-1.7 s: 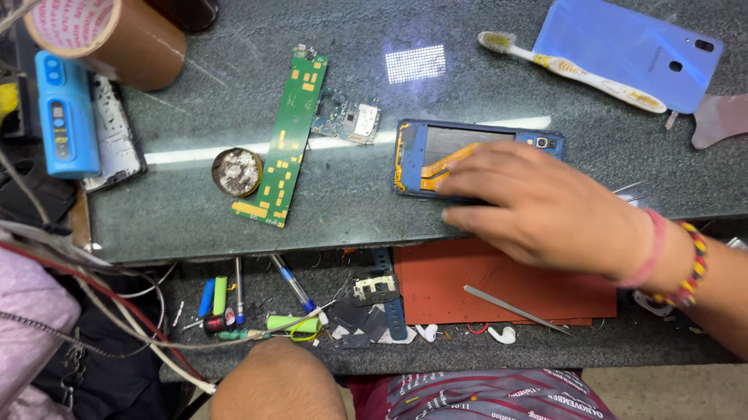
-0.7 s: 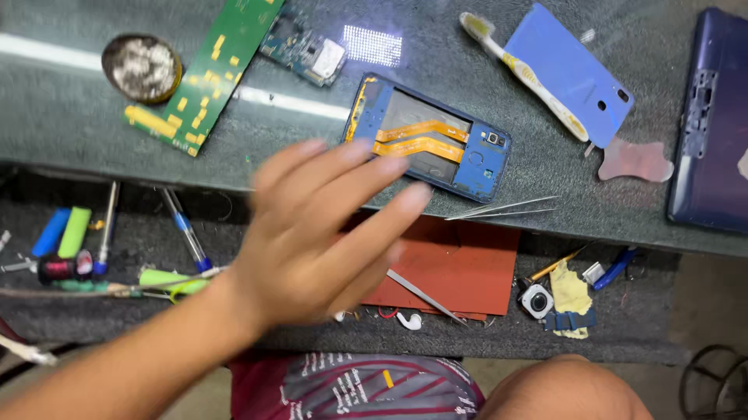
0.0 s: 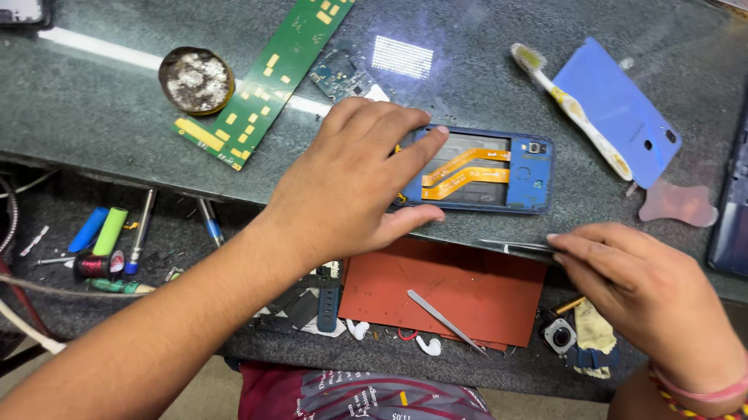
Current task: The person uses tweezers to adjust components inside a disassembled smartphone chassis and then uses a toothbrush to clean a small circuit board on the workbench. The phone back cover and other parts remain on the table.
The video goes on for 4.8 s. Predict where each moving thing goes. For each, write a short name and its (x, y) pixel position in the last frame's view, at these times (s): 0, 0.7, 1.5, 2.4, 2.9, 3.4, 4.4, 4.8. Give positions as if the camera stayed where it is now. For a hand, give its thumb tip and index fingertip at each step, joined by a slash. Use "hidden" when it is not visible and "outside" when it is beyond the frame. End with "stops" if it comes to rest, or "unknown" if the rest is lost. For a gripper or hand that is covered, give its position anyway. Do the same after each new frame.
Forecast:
long metal tweezers: (532, 247) (505, 247) (485, 241) (481, 242) (482, 241) (486, 238) stops
left hand: (429, 224)/(435, 136) (385, 206)/(440, 102) (373, 191)/(418, 97) (373, 192)/(416, 100) (374, 191)/(415, 98) (372, 191)/(416, 99) (368, 191)/(400, 159) (370, 197)/(387, 182)
right hand: (569, 270)/(561, 245) (446, 232)/(472, 235) (432, 236)/(443, 230) (429, 235)/(441, 232) (427, 231)/(451, 229) (429, 230)/(448, 228) (432, 225)/(443, 222) (430, 229)/(439, 222)

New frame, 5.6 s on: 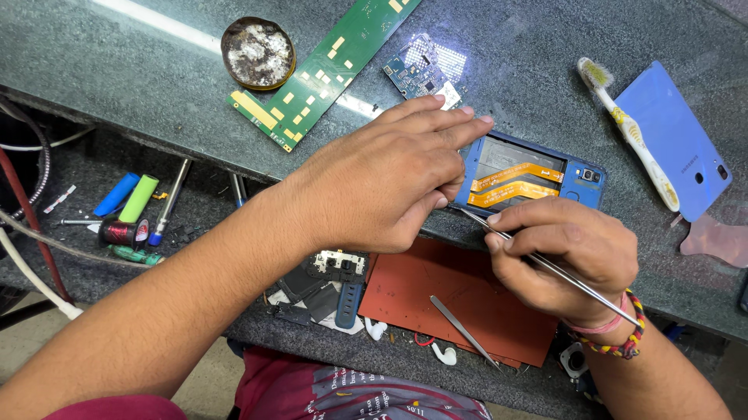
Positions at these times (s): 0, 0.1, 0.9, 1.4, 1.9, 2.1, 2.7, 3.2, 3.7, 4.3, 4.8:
long metal tweezers: (547, 265) (545, 261) (532, 252) (529, 249) (514, 259) (493, 257) (492, 271) (486, 264) (561, 297) (660, 276) (660, 273)
left hand: (431, 196)/(442, 185) (434, 193)/(448, 179) (434, 191)/(453, 167) (436, 192)/(452, 170) (437, 186)/(465, 156) (437, 187)/(465, 155) (431, 182)/(479, 131) (437, 182)/(478, 131) (441, 181)/(480, 131) (456, 219)/(478, 148) (449, 209)/(482, 154)
right hand: (487, 229)/(512, 237) (487, 232)/(509, 240) (475, 230)/(500, 235) (473, 239)/(491, 235) (464, 227)/(472, 206) (456, 224)/(460, 206) (470, 223)/(479, 208) (459, 224)/(462, 208) (515, 242)/(525, 233) (596, 244)/(618, 249) (606, 258)/(634, 259)

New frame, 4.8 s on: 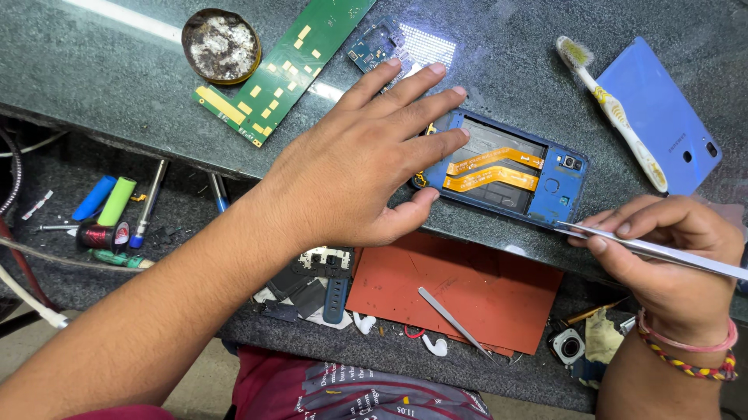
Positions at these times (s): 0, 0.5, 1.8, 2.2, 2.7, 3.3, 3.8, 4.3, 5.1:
blue smartphone chassis with orange flex cables: (500, 167) (487, 158) (487, 161) (487, 159) stops
long metal tweezers: (654, 250) (651, 246) (649, 268) (639, 270) (647, 270) (653, 255) (637, 256) (664, 260) (653, 251)
left hand: (428, 196)/(457, 136) (495, 280)/(545, 191) (492, 227)/(536, 192) stops
right hand: (599, 237)/(628, 237) (590, 235)/(615, 237) (581, 246)/(609, 251) (572, 242)/(601, 250) (571, 243)/(597, 249) (571, 237)/(595, 247) (566, 237)/(590, 243) (586, 230)/(610, 248) (583, 200)/(604, 222)

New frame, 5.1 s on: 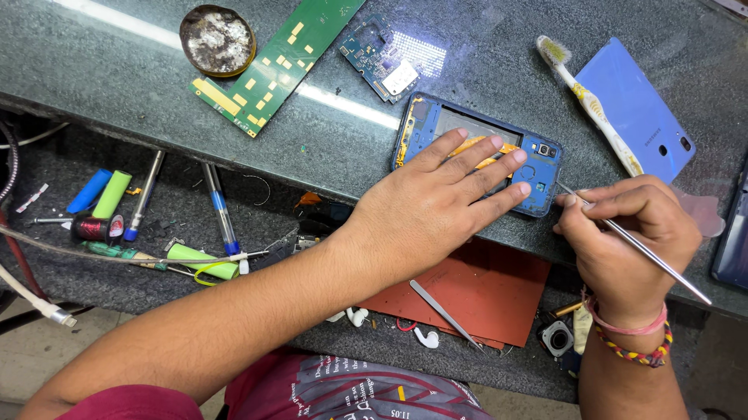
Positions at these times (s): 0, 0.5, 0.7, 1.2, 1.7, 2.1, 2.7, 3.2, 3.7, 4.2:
long metal tweezers: (635, 243) (628, 250) (612, 238) (613, 235) (620, 225) (624, 226) (624, 221) (628, 225) (617, 222) (635, 224)
red phone in black ring case: hidden hidden hidden hidden hidden hidden hidden hidden (221, 288) (246, 198)
left hand: (483, 218)/(521, 183) (484, 218)/(521, 183) (483, 218)/(520, 183) (486, 218)/(522, 180) (483, 219)/(523, 184) (483, 218)/(523, 183) (488, 221)/(536, 183) outside (188, 277)/(192, 281) (269, 202)/(236, 216)
right hand: (568, 195)/(588, 216) (568, 196)/(587, 217) (568, 180)/(584, 201) (574, 178)/(589, 199) (578, 177)/(589, 195) (577, 179)/(590, 197) (575, 169)/(588, 183) (576, 173)/(597, 180) (568, 174)/(585, 190) (581, 172)/(609, 173)

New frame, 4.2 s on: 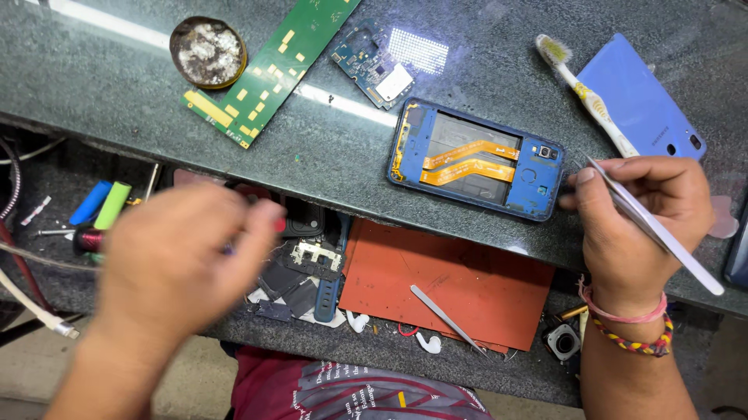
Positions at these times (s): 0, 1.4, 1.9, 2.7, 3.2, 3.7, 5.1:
blue smartphone chassis with orange flex cables: (475, 160) (486, 156) (487, 148) stops
long metal tweezers: (652, 224) (607, 117) (605, 118) (596, 132) (595, 133) (591, 141) hidden
left hand: (273, 213)/(242, 227) (498, 233)/(524, 179) (502, 230)/(523, 182) (507, 231)/(521, 183) (507, 230)/(523, 184) (505, 229)/(523, 183) (500, 270)/(530, 243)
right hand: (594, 170)/(623, 170) (533, 126)/(535, 111) (538, 125)/(543, 113) (529, 127)/(532, 115) (527, 130)/(530, 119) (520, 128)/(524, 115) (572, 75)/(568, 80)

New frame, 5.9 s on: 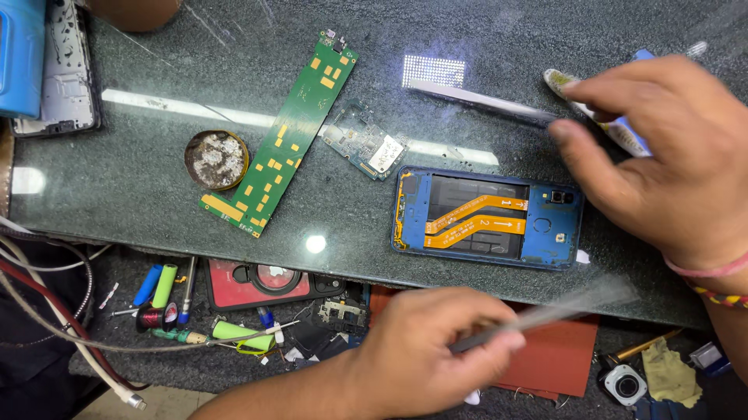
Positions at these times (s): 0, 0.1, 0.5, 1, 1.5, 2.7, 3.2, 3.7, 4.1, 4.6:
slim metal tweezers: (543, 315) (507, 263) (506, 267) (607, 151) (610, 163) (593, 220) (601, 210) (599, 204) (601, 205) (591, 210)
left hand: (507, 346)/(500, 329) (492, 314)/(486, 289) (505, 333)/(493, 286) (497, 284)/(470, 208) (505, 292)/(473, 208) (500, 286)/(470, 205) (498, 288)/(470, 206) stops
right hand: (568, 140)/(583, 109) (592, 143)/(597, 109) (548, 280)/(502, 244) (550, 170)/(563, 156) (534, 169)/(543, 157) (525, 209)/(524, 189) (533, 206)/(532, 179) (551, 210)/(543, 188) (545, 206)/(539, 191) (538, 206)/(532, 191)

